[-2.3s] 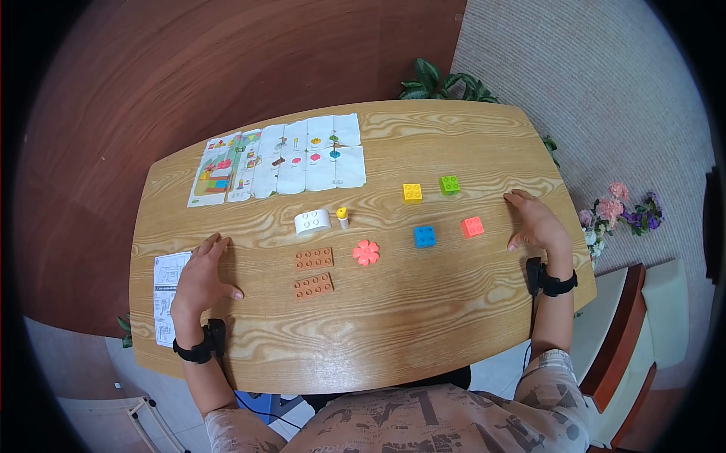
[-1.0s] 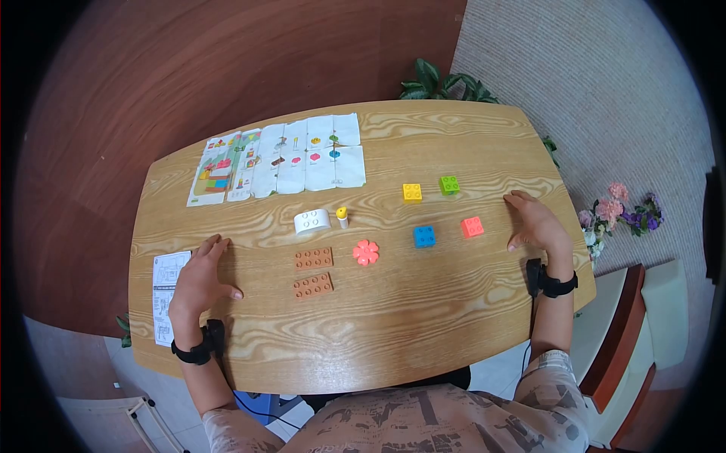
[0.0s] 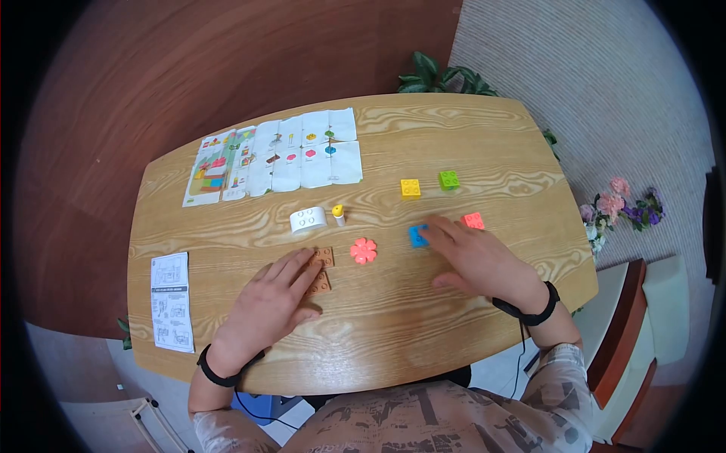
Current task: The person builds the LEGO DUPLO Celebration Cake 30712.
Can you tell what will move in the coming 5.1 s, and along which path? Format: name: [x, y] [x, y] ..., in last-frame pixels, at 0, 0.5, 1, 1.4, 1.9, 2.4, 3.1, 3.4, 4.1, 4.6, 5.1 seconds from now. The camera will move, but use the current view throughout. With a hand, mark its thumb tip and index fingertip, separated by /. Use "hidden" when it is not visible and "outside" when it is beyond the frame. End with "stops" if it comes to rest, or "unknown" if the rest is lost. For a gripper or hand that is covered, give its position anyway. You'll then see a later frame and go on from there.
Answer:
blue square brick: [419, 236] [417, 238] [420, 246] [415, 253] [407, 254] [401, 260] [397, 264] [385, 277] [372, 296] [363, 320] [362, 332]
brown 2x4 plate: [319, 283] [323, 284] [324, 281] [327, 284] [326, 286] [325, 290] [344, 300] [341, 295] [335, 295] [337, 310] [338, 319]
left hand: [315, 318]/[317, 263] [319, 302]/[323, 255] [318, 300]/[324, 258] [318, 301]/[326, 270] [313, 302]/[321, 275] [316, 294]/[318, 282] [341, 309]/[335, 296] [350, 309]/[343, 281] [349, 303]/[341, 281] [364, 329]/[361, 292] [367, 345]/[367, 305]
right hand: [441, 284]/[424, 230] [428, 267]/[417, 229] [424, 261]/[416, 236] [420, 265]/[413, 244] [414, 265]/[401, 243] [406, 270]/[396, 250] [401, 279]/[396, 255] [384, 294]/[378, 265] [378, 311]/[368, 282] [374, 326]/[359, 308] [377, 332]/[355, 316]

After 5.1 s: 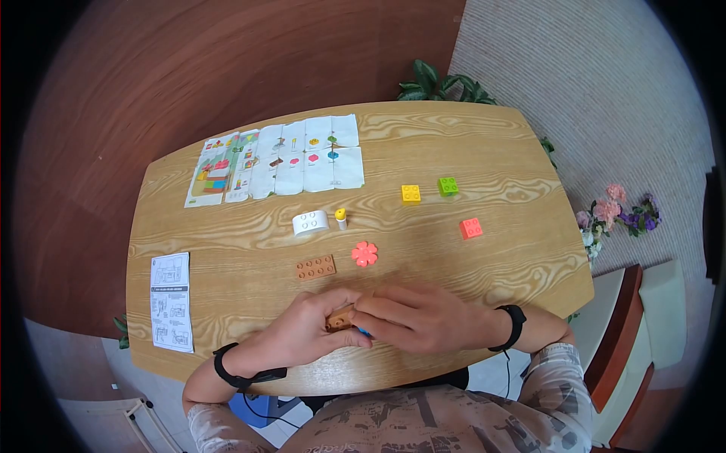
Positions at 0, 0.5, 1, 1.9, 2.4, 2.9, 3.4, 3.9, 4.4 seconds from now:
blue square brick: [363, 332] [356, 334] [358, 330] [359, 329] [364, 332] [453, 203] [451, 204] [428, 232] [396, 240]
left hand: [369, 344]/[369, 305] [367, 344]/[368, 305] [367, 341]/[370, 296] [370, 345]/[371, 299] [367, 342]/[369, 304] [359, 328]/[356, 311] [357, 329]/[353, 314] stops
right hand: [379, 332]/[358, 316] [377, 333]/[356, 318] [379, 328]/[355, 313] [377, 330]/[357, 314] [378, 332]/[357, 315] [450, 217]/[451, 196] [446, 219]/[450, 200] [430, 246]/[424, 223] [399, 255]/[392, 234]

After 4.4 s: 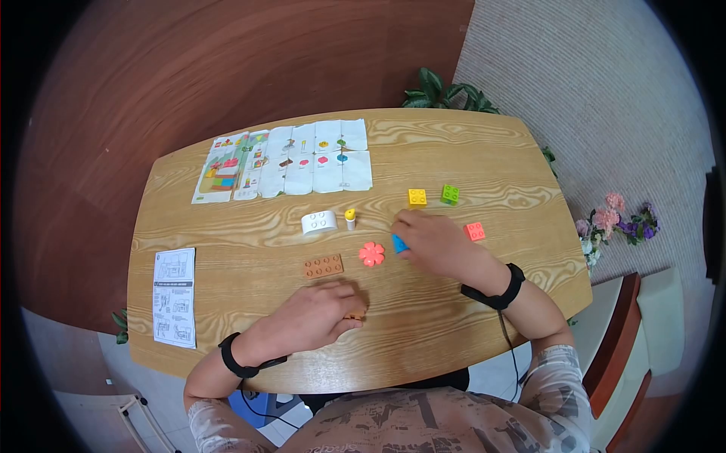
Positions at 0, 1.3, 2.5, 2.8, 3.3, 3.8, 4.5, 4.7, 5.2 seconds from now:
blue square brick: [402, 242] [403, 241] [398, 242] [391, 243] [381, 276] [364, 316] [365, 312] [361, 308] [349, 318]
coral square brick: [475, 231] [466, 231] [407, 240] [400, 241] [396, 271] [395, 277] [393, 287] [389, 291] [379, 301]
brown 2x4 plate: [355, 315] [355, 316] hidden [353, 314] [347, 293] hidden hidden hidden [335, 324]
right hand: [405, 256]/[399, 235] [458, 249]/[479, 206] [408, 254]/[400, 230] [401, 254]/[396, 236] [401, 284]/[389, 259] [392, 317]/[368, 292] [394, 311]/[375, 288] [389, 315]/[370, 288] [382, 325]/[359, 299]

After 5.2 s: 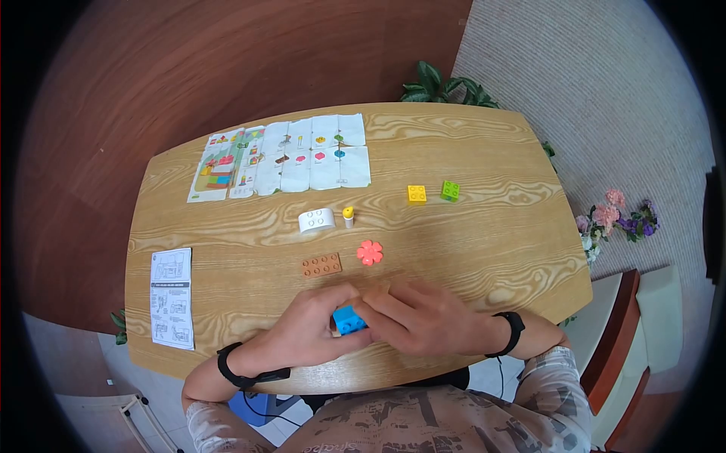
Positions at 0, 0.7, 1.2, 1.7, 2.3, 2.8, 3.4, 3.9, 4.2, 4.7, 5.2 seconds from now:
blue square brick: [348, 319] [352, 317] [357, 324] stops
coral square brick: [385, 305] [376, 313] [381, 321] stops
yellow square brick: [416, 194] [416, 194] [410, 198] [410, 207] [409, 218] hidden hidden [372, 242] [373, 258] hidden hidden
coral flower piece: [370, 253] [370, 253] [370, 253] [370, 253] [370, 253] [370, 253] [364, 258] [363, 263] [357, 276] [357, 272] [355, 269]
white toy candle with yellow flame: [348, 217] [348, 217] [348, 217] [348, 217] [348, 217] [348, 217] [321, 249] [315, 247] stops
left hand: [373, 333]/[359, 315] [375, 330]/[354, 316] [378, 338]/[359, 322] stops
right hand: [382, 327]/[358, 301] [445, 174]/[464, 151] [402, 179]/[417, 152] [381, 209]/[389, 175] [422, 225]/[403, 206] [387, 235]/[364, 207] [384, 251]/[357, 226] [383, 271]/[362, 252] [383, 264]/[369, 250] [375, 270]/[364, 262] [374, 271]/[364, 259]

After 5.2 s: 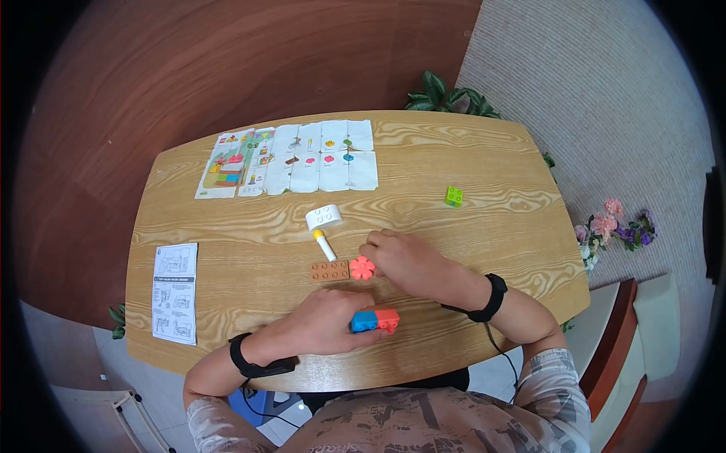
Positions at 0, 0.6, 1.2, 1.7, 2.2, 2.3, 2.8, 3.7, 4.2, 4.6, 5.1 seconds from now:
yellow square brick: hidden [380, 255] [380, 255] [380, 255] [380, 255] [380, 255] [380, 255] [374, 258] [382, 266] [385, 291] [379, 301]
lime green square brick: [454, 197] [454, 197] [454, 197] [454, 197] [436, 200] [436, 202] [434, 233] [418, 248] [402, 262] [404, 288] hidden
right hand: [380, 270]/[370, 258] [463, 217]/[482, 184] [497, 196]/[515, 175] [462, 195]/[479, 170] [437, 211]/[430, 185] [439, 212]/[430, 191] [446, 241]/[431, 222] [390, 270]/[375, 246] [405, 277]/[392, 250] [407, 301]/[392, 275] [404, 314]/[396, 285]

